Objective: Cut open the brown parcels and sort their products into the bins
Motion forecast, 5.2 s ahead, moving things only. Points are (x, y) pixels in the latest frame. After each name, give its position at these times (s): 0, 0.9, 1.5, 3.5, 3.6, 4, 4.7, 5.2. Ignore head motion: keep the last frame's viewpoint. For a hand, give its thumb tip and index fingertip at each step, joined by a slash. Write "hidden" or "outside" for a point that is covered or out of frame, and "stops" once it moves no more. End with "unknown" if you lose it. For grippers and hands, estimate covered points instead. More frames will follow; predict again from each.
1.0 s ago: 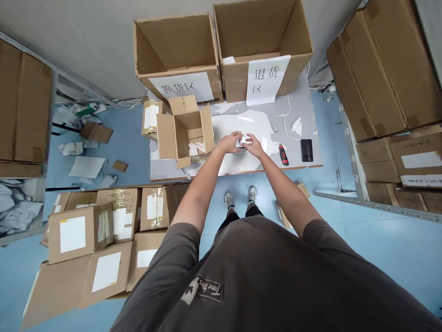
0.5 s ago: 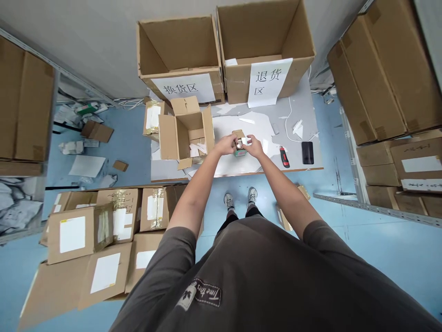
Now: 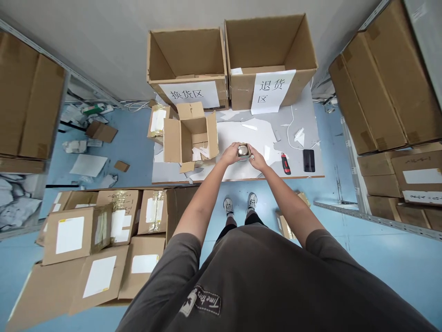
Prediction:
small white and green product box: (243, 153) (242, 154) (242, 154) (229, 152) stops
light blue bottle: (242, 150) (243, 150) (244, 151) (229, 134) (230, 132) (233, 126) (238, 117) (243, 116)
left hand: (242, 159)/(242, 144) (241, 153)/(244, 150) (241, 152)/(245, 148) (225, 128)/(228, 118) unknown
right hand: (247, 159)/(246, 145) (242, 159)/(243, 142) (242, 159)/(242, 143) (237, 153)/(239, 131) (238, 149)/(237, 130) (238, 143)/(233, 129) (239, 144)/(243, 127) (241, 142)/(248, 130)

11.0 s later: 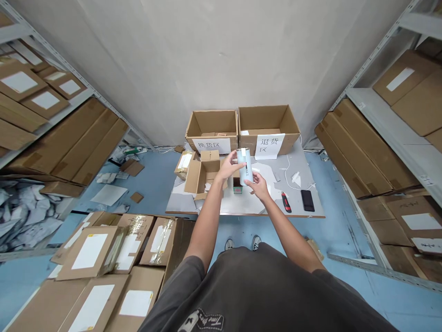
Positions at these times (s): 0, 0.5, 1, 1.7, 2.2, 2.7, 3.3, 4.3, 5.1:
light blue bottle: (244, 167) (242, 172) (239, 171) (239, 176) (241, 182) stops
left hand: (246, 164)/(240, 151) (246, 163)/(245, 157) (241, 169)/(241, 166) (241, 178)/(243, 171) (240, 184)/(243, 176) (241, 186)/(243, 178) (240, 186)/(243, 179) (240, 188)/(241, 185) (241, 185)/(242, 185)
right hand: (244, 181)/(248, 172) (242, 183)/(244, 174) (245, 186)/(250, 173) (246, 187)/(248, 174) (240, 190)/(244, 178) (240, 189)/(241, 179) (241, 189)/(241, 179) (242, 188)/(245, 179) (244, 191)/(245, 181)

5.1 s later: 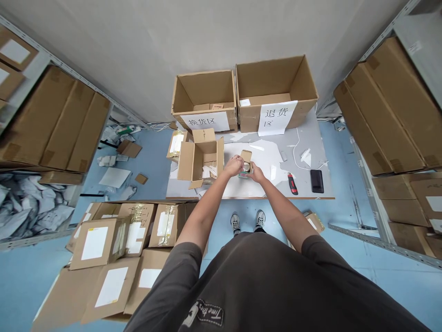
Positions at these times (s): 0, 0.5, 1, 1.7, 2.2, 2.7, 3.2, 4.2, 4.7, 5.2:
small white and green product box: (245, 168) (243, 169) (243, 169) (243, 170) (243, 171) (244, 170) (245, 171) (243, 170) (245, 158) (257, 116)
left hand: (241, 169)/(243, 170) (241, 170)/(242, 169) (242, 171)/(240, 160) (243, 179)/(243, 169) (239, 176)/(243, 171) (237, 174)/(243, 172) (235, 174)/(242, 173) (239, 175)/(243, 166) (243, 164)/(247, 146) (255, 126)/(262, 103)
right hand: (245, 175)/(246, 164) (244, 175)/(249, 162) (248, 176)/(245, 168) (248, 175)/(245, 168) (244, 170)/(246, 168) (245, 173)/(244, 165) (246, 174)/(244, 167) (247, 175)/(244, 163) (249, 163)/(246, 150) (261, 125)/(260, 108)

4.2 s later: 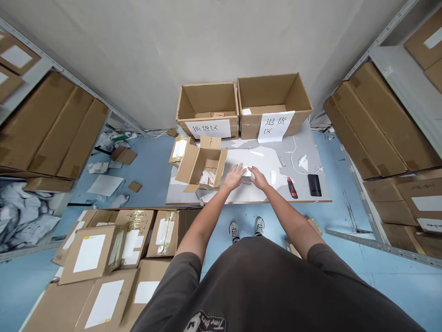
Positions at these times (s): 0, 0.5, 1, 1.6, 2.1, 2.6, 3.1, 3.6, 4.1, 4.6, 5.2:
small white and green product box: (247, 174) (250, 161) (263, 123) (264, 94) (256, 103) (247, 106) hidden hidden hidden hidden hidden
left hand: (242, 179)/(246, 170) (248, 168)/(252, 151) (261, 132)/(267, 111) (261, 98)/(266, 82) (253, 103)/(254, 88) (247, 115)/(248, 100) (214, 151)/(212, 136) (191, 191)/(186, 170) (196, 189)/(184, 173) (204, 179)/(200, 170) (209, 192)/(202, 175)
right hand: (250, 179)/(247, 168) (254, 167)/(251, 155) (266, 131)/(265, 115) (266, 97)/(264, 82) (259, 103)/(257, 94) (259, 116)/(257, 105) (244, 144)/(243, 131) (227, 178)/(223, 167) (221, 189)/(220, 174) (219, 187)/(215, 173) (214, 192)/(215, 176)

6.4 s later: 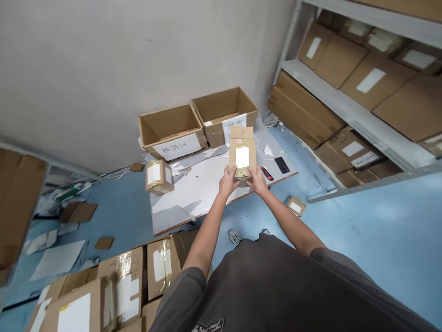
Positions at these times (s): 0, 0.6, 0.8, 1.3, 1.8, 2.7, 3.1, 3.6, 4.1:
brown parcel with cut flaps: (242, 157) (334, 179) (351, 185) (344, 203) (347, 200) hidden hidden hidden hidden
brown parcel with white label and yellow sticker: (78, 312) (78, 312) (78, 312) (78, 312) (78, 312) (78, 312) (78, 312) (91, 317) (103, 309)
left hand: (239, 182)/(237, 167) (316, 200)/(320, 186) (331, 206)/(335, 192) (314, 197)/(315, 185) (282, 195)/(278, 183) (167, 298)/(150, 294) outside (111, 327)/outside (126, 315)/outside
right hand: (247, 181)/(247, 167) (321, 204)/(329, 192) (335, 209)/(343, 198) (335, 205)/(340, 192) (304, 188)/(304, 174) (196, 253)/(183, 242) (146, 302)/(119, 303) (110, 293)/(75, 302) (127, 283)/(95, 295)

